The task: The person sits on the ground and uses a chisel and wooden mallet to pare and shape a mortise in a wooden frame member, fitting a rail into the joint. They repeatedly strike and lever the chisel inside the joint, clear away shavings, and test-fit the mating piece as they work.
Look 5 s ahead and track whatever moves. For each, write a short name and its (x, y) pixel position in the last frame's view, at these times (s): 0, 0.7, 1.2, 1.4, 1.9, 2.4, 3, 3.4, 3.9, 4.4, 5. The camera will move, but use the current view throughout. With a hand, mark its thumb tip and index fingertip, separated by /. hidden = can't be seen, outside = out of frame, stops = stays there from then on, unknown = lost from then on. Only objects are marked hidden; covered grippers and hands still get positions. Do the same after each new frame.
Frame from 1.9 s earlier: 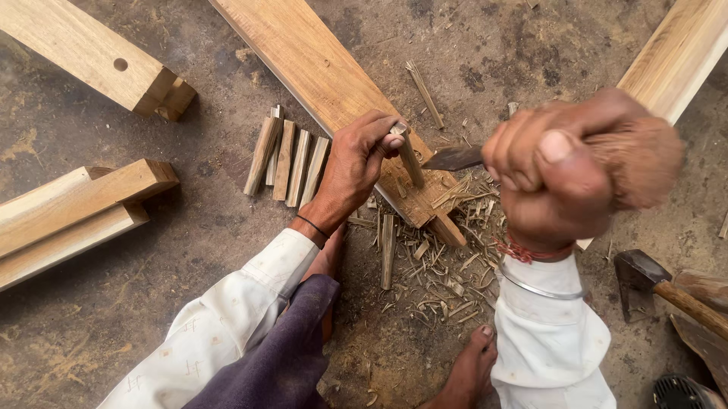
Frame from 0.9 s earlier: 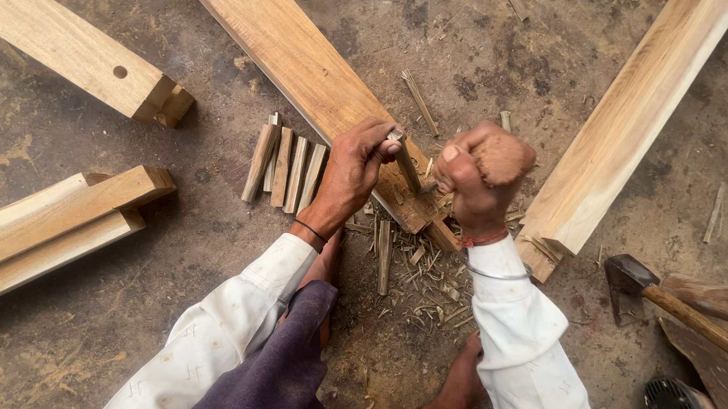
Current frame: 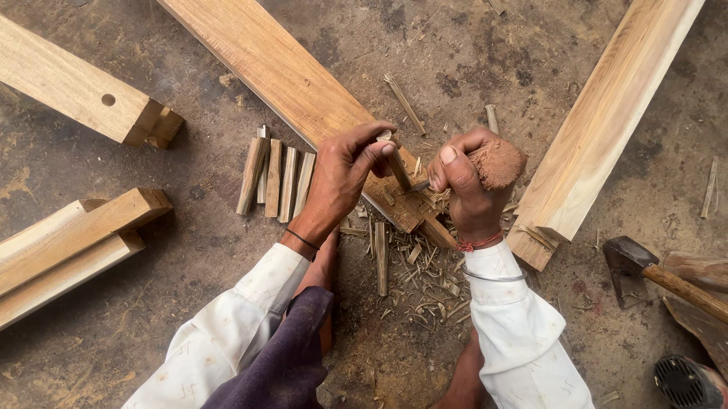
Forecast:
wood-handled chisel: (461, 174) (478, 144) (480, 168) (486, 150) (476, 142) (505, 152) (457, 163) (453, 170) (456, 164) (466, 166) (471, 180)
left hand: (390, 146)/(394, 129) (392, 143)/(393, 133) (393, 144)/(396, 128) (394, 148)/(396, 130) (390, 149)/(391, 131) (390, 146)/(391, 130) (387, 143)/(390, 127) (389, 141)/(390, 128) (398, 146)/(394, 143) (397, 154)/(403, 140) (394, 160)/(384, 153)
right hand: (453, 155)/(459, 165) (484, 111)/(485, 128) (490, 152)/(492, 165) (494, 122)/(499, 129) (474, 102)/(481, 123) (508, 118)/(513, 134) (450, 126)/(457, 143) (444, 127)/(461, 128) (441, 136)/(452, 148) (457, 143)/(465, 155) (463, 155)/(467, 164)

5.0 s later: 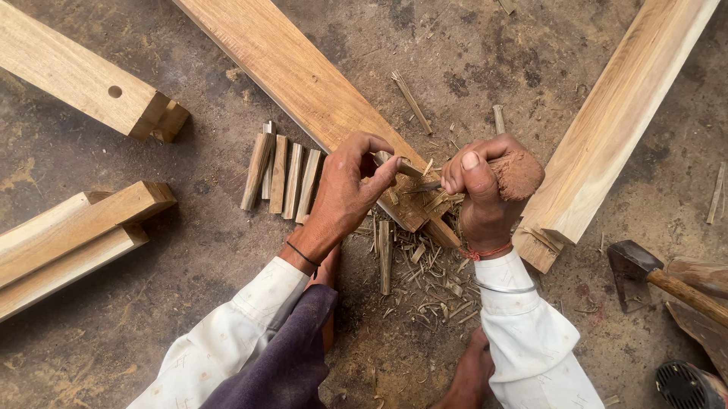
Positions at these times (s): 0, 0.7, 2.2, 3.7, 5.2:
wood-handled chisel: (478, 181) (475, 265) (613, 348) (591, 347) (529, 330)
small wooden peg: (403, 168) (408, 178) (513, 233) (527, 245) (539, 250)
left hand: (400, 159)/(390, 152) (403, 189)/(392, 198) (518, 245)/(517, 238) (540, 258)/(532, 246) (540, 269)/(537, 254)
right hand: (471, 155)/(474, 164) (471, 303)/(484, 243) (610, 374)/(597, 346) (572, 390)/(586, 351) (512, 360)/(534, 332)

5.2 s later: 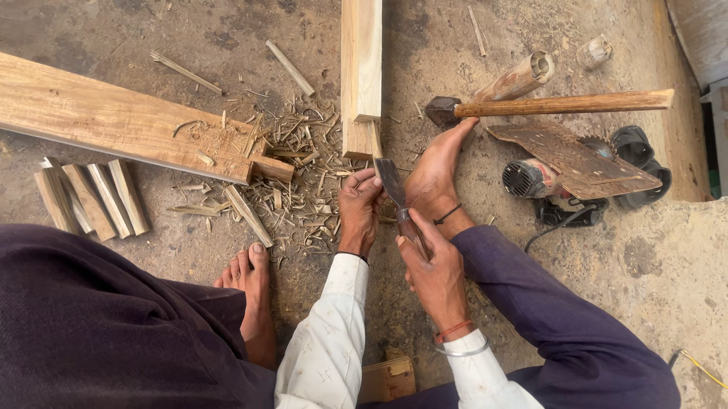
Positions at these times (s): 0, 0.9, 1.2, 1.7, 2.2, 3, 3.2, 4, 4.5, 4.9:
wood-handled chisel: (403, 212) (411, 225) (406, 223) (408, 228) (402, 227) (403, 221) (401, 220) (403, 221) (402, 228) (400, 229)
left hand: (384, 161)/(379, 152) (387, 175)/(379, 163) (375, 172)/(380, 159) (374, 170)/(389, 169) stops
right hand: (401, 243)/(410, 212) (412, 254)/(419, 223) (404, 250)/(414, 221) (407, 257)/(416, 230) (403, 256)/(413, 229) (403, 246)/(412, 218) (403, 250)/(412, 223) (404, 250)/(414, 221) (400, 255)/(412, 226) (396, 254)/(408, 227)

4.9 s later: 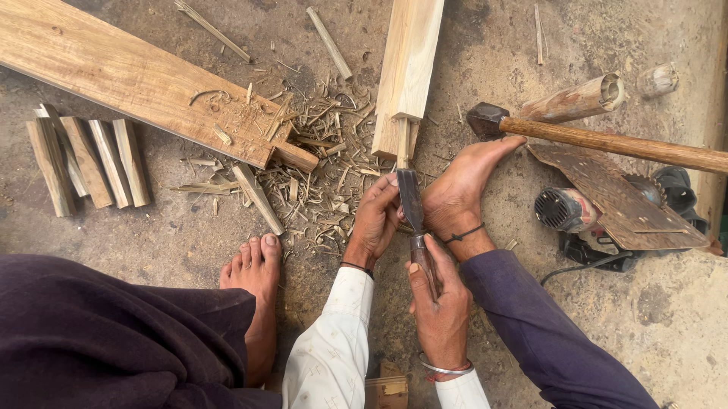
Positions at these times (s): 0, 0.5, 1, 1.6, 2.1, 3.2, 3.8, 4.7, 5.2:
wood-handled chisel: (417, 237) (412, 235) (415, 231) (418, 231) (416, 230) (458, 241) (296, 141) (389, 193) (421, 193)
small wooden peg: (404, 148) (401, 147) (401, 146) (403, 144) (403, 145) (230, 27) (229, 33) (345, 111) (379, 121)
wide wooden plank with tenon: (136, 76) (136, 76) (136, 76) (136, 76) (136, 76) (96, 61) (76, 50) (153, 114) (155, 114)
left hand: (402, 172)/(415, 166) (401, 171)/(412, 161) (398, 162)/(414, 154) (400, 161)/(421, 167) (402, 160)/(419, 171) (223, 49)/(215, 60) (222, 55)/(213, 65) (339, 140)/(328, 136) (373, 145)/(360, 141)
right hand: (410, 265)/(427, 237) (404, 263)/(420, 237) (411, 258)/(423, 230) (414, 258)/(429, 231) (411, 258)/(427, 230) (474, 274)/(463, 236) (278, 162)/(298, 151) (377, 213)/(390, 205) (406, 216)/(418, 210)

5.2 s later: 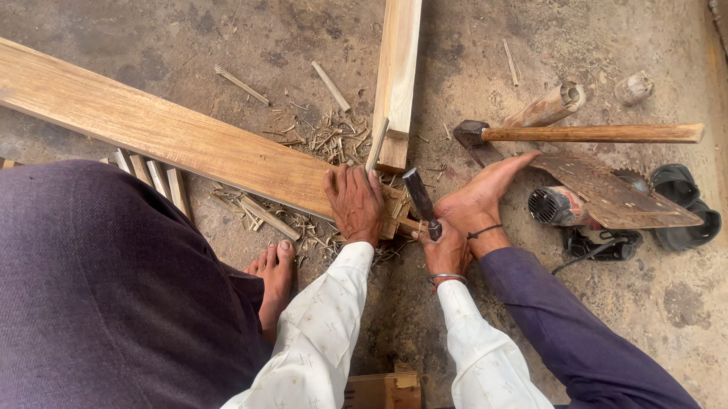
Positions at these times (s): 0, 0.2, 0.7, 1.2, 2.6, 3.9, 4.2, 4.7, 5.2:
wood-handled chisel: (427, 211) (431, 211) (456, 210) (477, 233) (427, 228) (457, 208) (446, 215) stops
small wooden peg: (378, 145) (380, 145) (391, 151) (385, 171) (406, 173) (406, 165) (409, 178) (414, 185) (401, 191)
wide wooden plank with tenon: (199, 143) (206, 143) (232, 149) (250, 147) stops
left hand: (374, 166)/(364, 165) (377, 166)/(368, 166) (386, 170)/(380, 166) (387, 184)/(401, 199) (399, 189)/(414, 209) (397, 185)/(413, 199) (397, 201)/(415, 217) (403, 212)/(422, 229) (392, 222)/(414, 228)
right hand: (415, 233)/(426, 228) (417, 234)/(430, 228) (433, 228)/(445, 229) (462, 237)/(460, 234) (420, 268)/(437, 240) (455, 235)/(475, 216) (446, 279)/(452, 287) (392, 307)/(394, 314) (400, 308)/(401, 313)

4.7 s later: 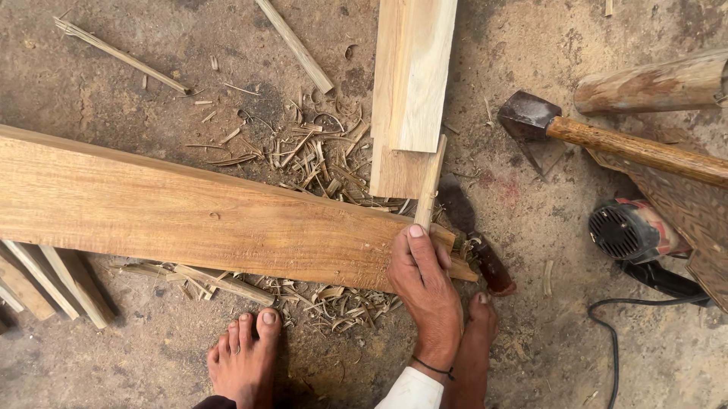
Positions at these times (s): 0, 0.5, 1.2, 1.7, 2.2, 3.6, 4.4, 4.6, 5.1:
wood-handled chisel: (472, 240) (472, 240) (462, 198) (481, 212) (503, 354) (433, 308) (435, 309) (442, 325) (440, 302)
small wooden peg: (430, 184) (410, 192) (399, 149) (408, 150) (409, 149) (401, 140) (408, 147) stops
left hand: (413, 228)/(437, 247) (397, 239)/(426, 242) (383, 172)/(406, 172) (406, 168)/(427, 174) (413, 171)/(423, 176) (397, 188)/(410, 201) (398, 200)/(405, 193) (401, 206)/(406, 204) (400, 213)/(404, 215)
right hand: (393, 304)/(395, 307) (403, 303)/(403, 304) (483, 224)/(496, 196) (477, 233)/(489, 214) (473, 346)/(483, 307) (415, 308)/(434, 266) (421, 308)/(440, 266) (427, 317)/(444, 276) (426, 307)/(441, 266)

